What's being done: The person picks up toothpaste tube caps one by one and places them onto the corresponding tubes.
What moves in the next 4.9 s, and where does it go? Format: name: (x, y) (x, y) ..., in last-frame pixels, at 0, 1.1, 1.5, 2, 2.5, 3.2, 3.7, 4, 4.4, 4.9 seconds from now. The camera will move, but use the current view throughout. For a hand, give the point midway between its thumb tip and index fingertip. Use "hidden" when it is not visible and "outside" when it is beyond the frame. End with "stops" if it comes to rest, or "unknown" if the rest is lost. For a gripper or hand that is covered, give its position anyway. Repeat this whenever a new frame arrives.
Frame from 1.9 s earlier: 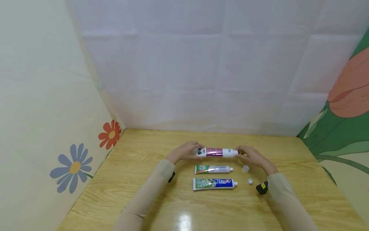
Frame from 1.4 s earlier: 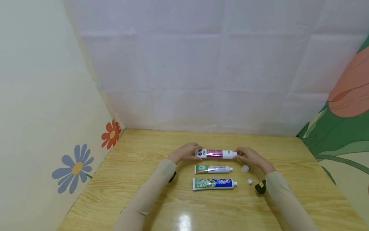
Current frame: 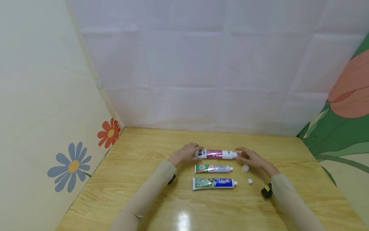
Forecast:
small green and white toothpaste tube: (214, 169) (214, 169) (214, 169) (214, 169) (213, 169) (214, 168) (214, 167) (214, 165) (215, 164) (215, 160)
large white toothpaste cap: (246, 168) (246, 168) (246, 168) (245, 168) (243, 168) (244, 167) (243, 165) (242, 162) (241, 159) (241, 154)
left hand: (197, 154) (200, 161) (201, 165) (202, 170) (203, 170) (203, 168) (204, 166) (203, 164) (203, 164) (202, 160)
right hand: (230, 154) (236, 163) (236, 167) (237, 168) (236, 168) (236, 167) (236, 166) (234, 162) (233, 159) (233, 155)

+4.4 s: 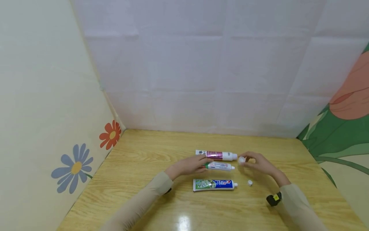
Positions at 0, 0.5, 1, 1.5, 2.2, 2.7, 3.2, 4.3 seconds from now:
small green and white toothpaste tube: (216, 166) (216, 161) (215, 155) (214, 149) (216, 148) (217, 149) (218, 150) (219, 152)
large white toothpaste cap: (242, 160) (242, 155) (242, 152) (241, 150) (240, 149) (239, 150) stops
left hand: (204, 166) (203, 161) (202, 157) (200, 151) (201, 150) (202, 151) (204, 151) (205, 155)
right hand: (234, 160) (234, 156) (235, 153) (233, 151) (231, 150) (230, 151) (229, 152) (229, 155)

